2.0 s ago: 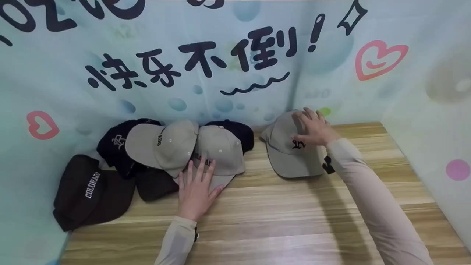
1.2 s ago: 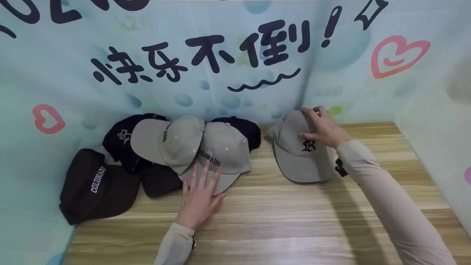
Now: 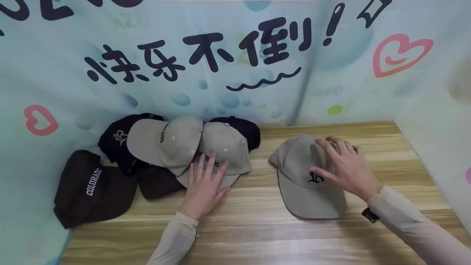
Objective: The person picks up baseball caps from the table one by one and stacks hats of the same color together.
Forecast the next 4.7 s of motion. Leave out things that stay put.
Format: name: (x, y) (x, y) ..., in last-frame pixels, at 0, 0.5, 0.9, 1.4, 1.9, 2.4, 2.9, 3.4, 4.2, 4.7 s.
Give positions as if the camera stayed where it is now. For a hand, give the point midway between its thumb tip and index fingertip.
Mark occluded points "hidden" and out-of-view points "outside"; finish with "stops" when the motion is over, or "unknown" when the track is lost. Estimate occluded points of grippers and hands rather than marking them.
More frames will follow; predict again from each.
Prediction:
gray COLORADO cap: (223, 153) (225, 159) (224, 160) (226, 160) (236, 163) (265, 167) (307, 175) (310, 178) (309, 177) (308, 175)
left hand: (227, 169) (231, 131) (232, 124) (232, 121) (238, 123) (265, 135) (309, 140) (323, 137) (317, 147) (285, 139)
right hand: (312, 150) (332, 184) (323, 199) (321, 197) (320, 196) (324, 198) (344, 204) (329, 205) (323, 205) (323, 205)

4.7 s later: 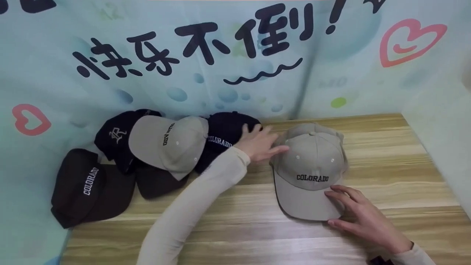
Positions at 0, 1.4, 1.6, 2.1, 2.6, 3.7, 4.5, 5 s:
gray COLORADO cap: (171, 143) (160, 142) (159, 142) (167, 148) (165, 138) (224, 154) (262, 166) (303, 173)
left hand: (285, 135) (207, 135) (208, 133) (198, 118) (176, 100) (218, 105) (258, 124) (298, 137)
right hand: (326, 202) (325, 203) (325, 203) (325, 203) (325, 203) (328, 200) (334, 196) (349, 199)

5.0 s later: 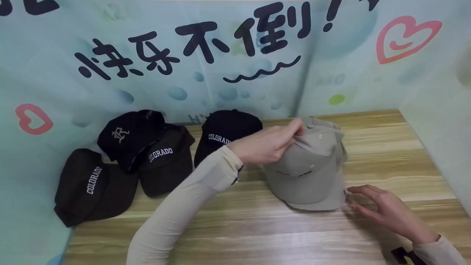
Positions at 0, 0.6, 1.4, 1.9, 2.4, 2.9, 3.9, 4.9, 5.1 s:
gray COLORADO cap: (303, 166) (316, 176) (314, 175) (314, 175) (313, 173) (313, 174) (331, 161) stops
navy COLORADO cap: (224, 135) (224, 135) (224, 135) (224, 135) (224, 135) (228, 139) (228, 147) stops
left hand: (297, 133) (332, 132) (332, 142) (330, 142) (287, 136) (237, 123) (232, 122) (228, 114) (229, 113)
right hand: (348, 193) (357, 195) (352, 198) (348, 198) (315, 206) (302, 208) (322, 194) (326, 192) (326, 190)

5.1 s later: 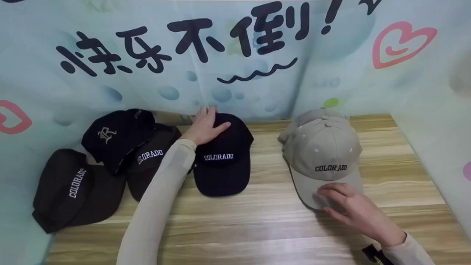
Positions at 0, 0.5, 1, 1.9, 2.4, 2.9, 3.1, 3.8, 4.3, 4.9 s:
navy COLORADO cap: (222, 155) (240, 146) (254, 148) (250, 148) stops
navy cap with R logo: (116, 138) (116, 138) (116, 138) (116, 138) (116, 138) (116, 138) (116, 138) (119, 138) (123, 139) (132, 143)
left hand: (222, 115) (241, 110) (257, 108) (234, 111) (207, 114) (163, 115) (145, 116) (118, 122) (115, 120) (120, 126)
right hand: (320, 195) (319, 194) (319, 196) (298, 190) (274, 187) (271, 189) (271, 186) stops

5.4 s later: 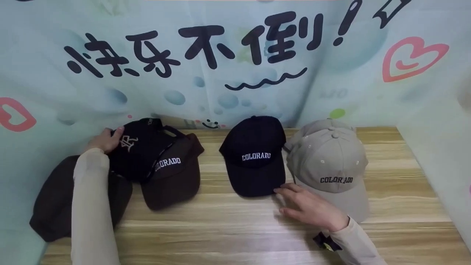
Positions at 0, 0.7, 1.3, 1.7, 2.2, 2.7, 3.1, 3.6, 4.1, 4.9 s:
navy cap with R logo: (137, 146) (139, 146) (152, 148) (152, 140) (163, 134) (192, 148) (236, 175) (260, 183) (264, 182) (256, 171)
right hand: (276, 195) (275, 193) (273, 190) (271, 190) (266, 190) (270, 189) (284, 189) (297, 201) (294, 202) (287, 197)

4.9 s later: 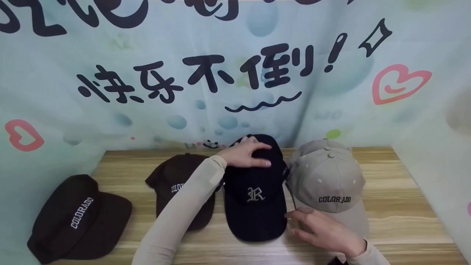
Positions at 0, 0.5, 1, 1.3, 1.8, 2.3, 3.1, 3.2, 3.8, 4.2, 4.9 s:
left hand: (269, 150) (263, 155) (240, 150) (208, 153) (192, 146) (182, 143) (182, 133) (182, 133) (154, 139) (120, 156) (70, 178)

